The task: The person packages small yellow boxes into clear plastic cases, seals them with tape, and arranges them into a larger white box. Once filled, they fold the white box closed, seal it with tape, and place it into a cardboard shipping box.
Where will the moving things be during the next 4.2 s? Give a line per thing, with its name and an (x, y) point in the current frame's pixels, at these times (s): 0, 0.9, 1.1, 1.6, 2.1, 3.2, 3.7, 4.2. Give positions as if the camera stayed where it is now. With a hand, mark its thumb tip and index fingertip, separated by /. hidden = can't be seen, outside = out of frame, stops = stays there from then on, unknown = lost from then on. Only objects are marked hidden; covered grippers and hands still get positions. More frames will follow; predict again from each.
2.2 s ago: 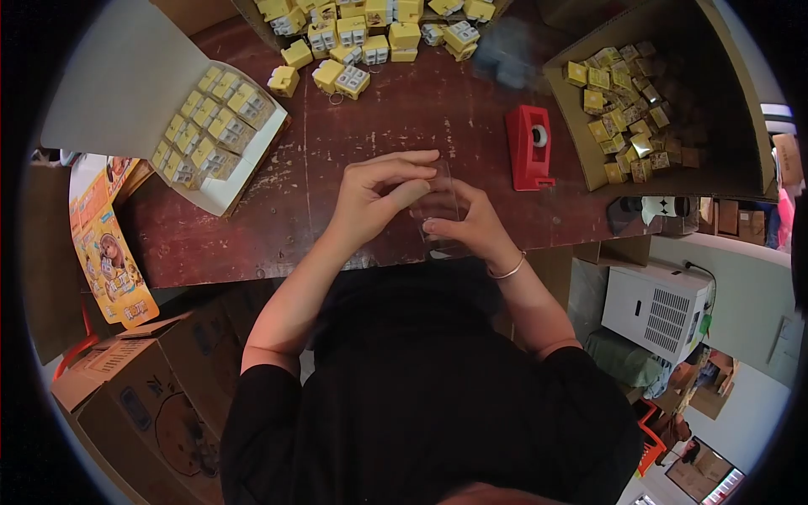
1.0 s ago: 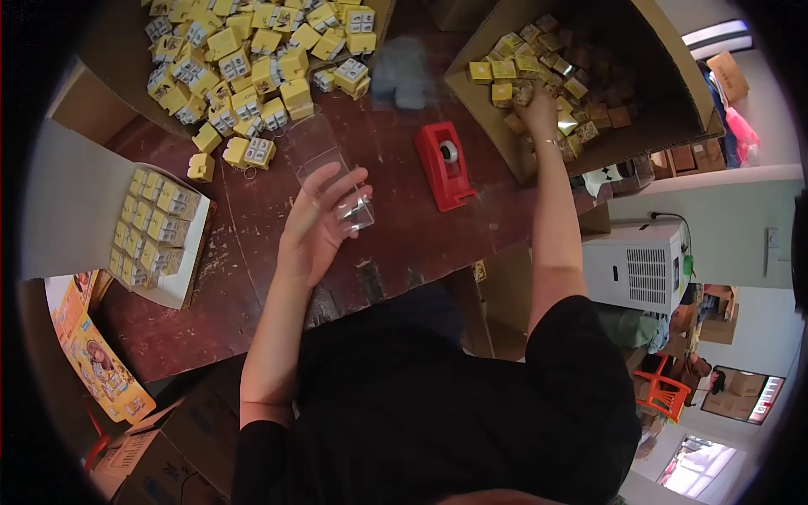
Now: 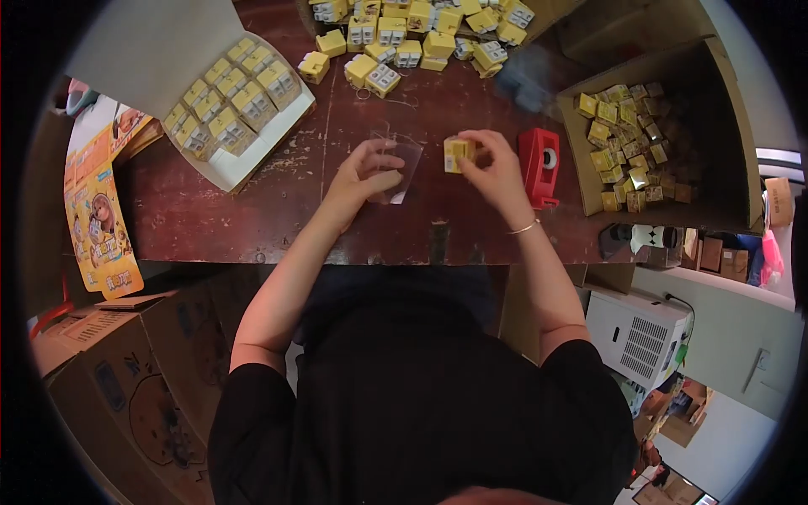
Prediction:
clear plastic case: (394, 170) (370, 170) (347, 168) (342, 171) (380, 184) (435, 190) (484, 208) (497, 215)
small yellow printed box: (457, 155) (351, 175) (332, 197) (335, 196) (367, 201) hidden hidden hidden
yellow toy keychain with white keys: (383, 81) (383, 81) (382, 79) (402, 142) (433, 132) (435, 187) (484, 208) (496, 214)
left hand: (395, 174)/(394, 146) (370, 186)/(357, 160) (325, 183)/(329, 173) (325, 159)/(346, 155) (387, 200)/(384, 175) (439, 192)/(441, 161) (483, 195)/(492, 182) (498, 237)/(510, 204)
right hand: (458, 164)/(465, 133) (401, 168)/(385, 170) (381, 88)/(391, 79) (408, 153)/(399, 122) (453, 139)/(426, 111) (413, 218)/(441, 158) unknown

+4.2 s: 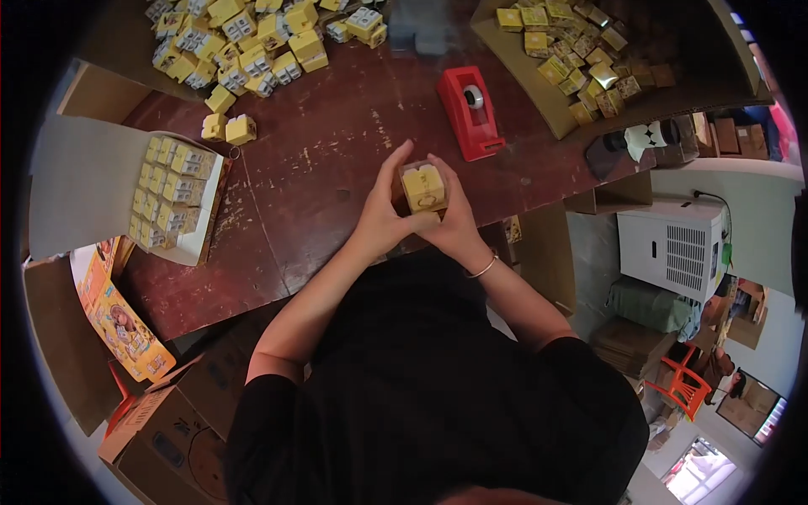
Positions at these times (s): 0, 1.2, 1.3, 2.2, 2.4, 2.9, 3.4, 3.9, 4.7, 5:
clear plastic case: (423, 188) (449, 170) (441, 175) (475, 166) (470, 162) (413, 173) (200, 268) (160, 248) stops
small yellow printed box: hidden hidden hidden (479, 166) (474, 161) (418, 171) (220, 269) hidden hidden hidden
yellow toy keychain with white keys: (423, 187) (451, 169) (446, 173) hidden hidden hidden (192, 261) (160, 244) stops
clear plastic case: hidden hidden hidden hidden hidden hidden hidden hidden (368, 129) (350, 154)
left hand: (431, 212)/(428, 172) (439, 179)/(446, 148) (438, 190)/(438, 151) (475, 190)/(478, 149) (475, 190)/(475, 151) (412, 185)/(408, 151) (204, 271)/(183, 245) (167, 240)/(150, 237) (342, 124)/(333, 101) (337, 131)/(338, 127)
right hand: (413, 220)/(433, 157) (457, 185)/(453, 185) (444, 183)/(448, 174) (503, 140)/(505, 141) (502, 158)/(500, 157) (420, 183)/(425, 172) (306, 258)/(275, 227) (434, 43)/(442, 40) (396, 140)/(398, 136) (364, 181)/(342, 115)

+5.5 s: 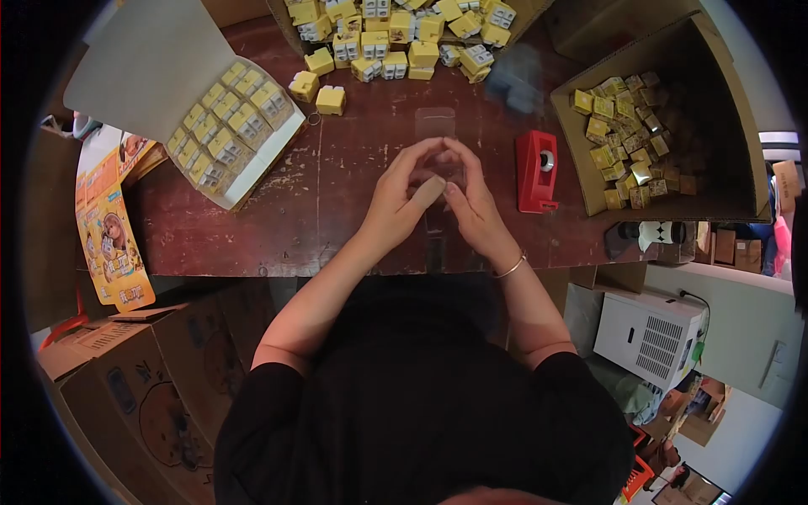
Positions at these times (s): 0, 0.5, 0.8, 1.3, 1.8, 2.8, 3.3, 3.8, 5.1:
clear plastic case: (436, 162) (442, 216) (442, 221) (449, 221) (517, 130) (394, 161) (370, 178) (388, 190) (358, 182)
small yellow printed box: hidden hidden hidden hidden hidden (479, 160) (464, 188) (455, 150) (381, 172)
left hand: (438, 178)/(435, 145) (443, 205)/(449, 179) (443, 205)/(455, 186) (445, 209)/(453, 192) (450, 180)/(438, 123) (392, 162)/(405, 156) (367, 181)/(378, 171) (393, 205)/(390, 176) (360, 193)/(335, 159)
right hand: (445, 187)/(450, 142) (430, 237)/(419, 198) (428, 238)/(429, 205) (436, 237)/(435, 206) (513, 174)/(512, 150) (474, 182)/(484, 149) (463, 194)/(484, 185) (452, 171)/(467, 129) (388, 180)/(386, 154)

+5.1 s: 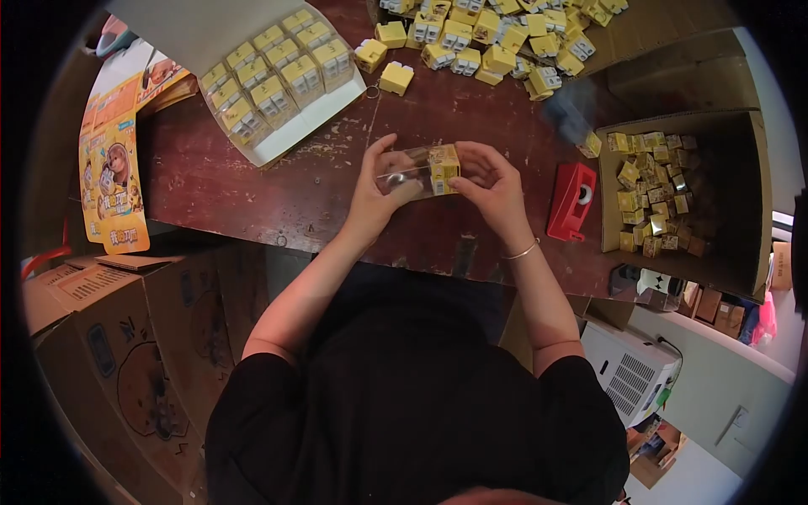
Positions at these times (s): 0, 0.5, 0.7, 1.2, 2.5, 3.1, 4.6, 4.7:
clear plastic case: (417, 173) (385, 185) (342, 186) (372, 173) (471, 219) (500, 226) (553, 236) (551, 233)
small yellow printed box: (444, 169) (367, 194) (346, 205) (361, 201) hidden hidden hidden hidden
yellow toy keychain with white keys: (395, 77) (395, 77) (395, 78) (466, 159) (470, 216) (497, 225) (552, 234) (551, 231)
left hand: (416, 184)/(393, 142) (376, 200)/(367, 158) (336, 190)/(347, 168) (377, 181)/(374, 159) (477, 223)/(493, 198) (505, 210)/(514, 197) (544, 254)/(561, 227) (541, 242)/(561, 218)
right hand: (451, 180)/(454, 152) (410, 141)/(401, 145) (399, 59)/(414, 51) (475, 178)/(466, 143) (483, 214)/(481, 204) (475, 238)/(514, 189) (571, 262)/(568, 260) (564, 264)/(560, 261)

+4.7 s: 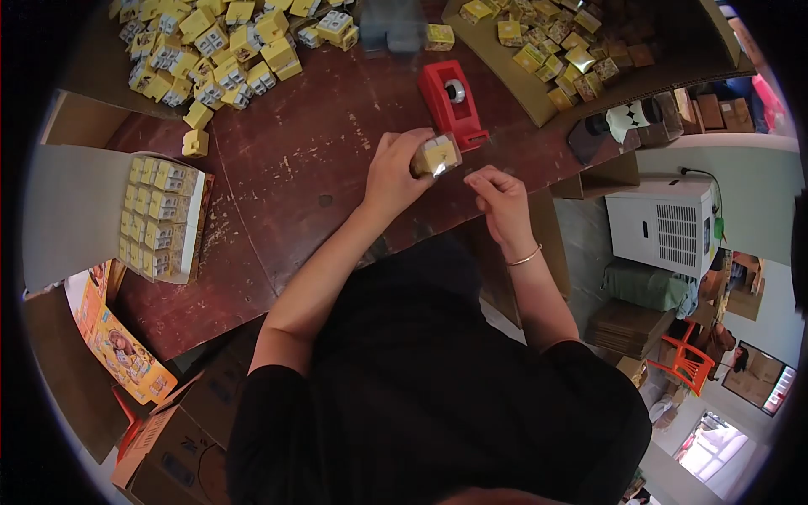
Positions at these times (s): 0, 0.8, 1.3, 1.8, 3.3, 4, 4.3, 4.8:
clear plastic case: (436, 157) (425, 164) (457, 159) (404, 152) (183, 195) stops
small yellow printed box: hidden (408, 162) (460, 159) (406, 149) hidden hidden hidden hidden
yellow toy keychain with white keys: (438, 154) (442, 167) hidden hidden (180, 191) (183, 192) (185, 187) (179, 191)
clear plastic case: hidden hidden hidden hidden hidden (406, 24) (399, 24) (414, 4)
left hand: (435, 172)/(431, 136) (420, 187)/(413, 142) (459, 183)/(459, 139) (418, 171)/(404, 138) (200, 200)/(167, 190) (200, 211)/(186, 215) (201, 209)/(193, 215) (193, 207)/(170, 191)
right hand: (473, 177)/(468, 177) (438, 179)/(449, 152) (481, 139)/(483, 138) (476, 153)/(477, 153) (335, 202)/(317, 183) (400, 13)/(423, 16) (393, 13)/(411, 17) (429, 2)/(424, 13)

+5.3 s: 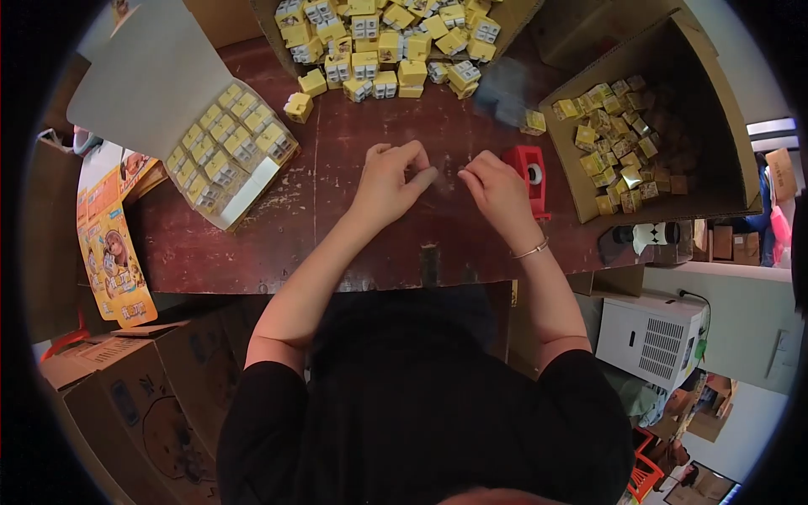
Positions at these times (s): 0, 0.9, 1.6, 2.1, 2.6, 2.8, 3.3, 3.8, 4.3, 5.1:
clear plastic case: (451, 174) (441, 192) (430, 197) (438, 237) (441, 246) (443, 243) (481, 143) (416, 162) (420, 194) (367, 193)
small yellow printed box: (533, 122) (533, 122) (533, 122) (533, 122) (533, 122) (533, 122) (533, 122) (535, 125) (454, 141) (435, 217)
left hand: (428, 172)/(416, 167) (258, 140)/(328, 92) (422, 216)/(421, 180) (424, 225)/(437, 207) (428, 217)/(435, 207) (434, 228)/(443, 213) (431, 181)/(425, 142) (408, 161)/(429, 154) (421, 215)/(417, 183) (368, 209)/(364, 180)
right hand: (459, 185)/(464, 176) (448, 208)/(456, 178) (440, 210)/(440, 179) (428, 250)/(424, 219) (430, 258)/(423, 223) (432, 252)/(428, 219) (491, 188)/(486, 168) (544, 134)/(545, 115) (461, 159)/(481, 108) (460, 192)/(458, 174)

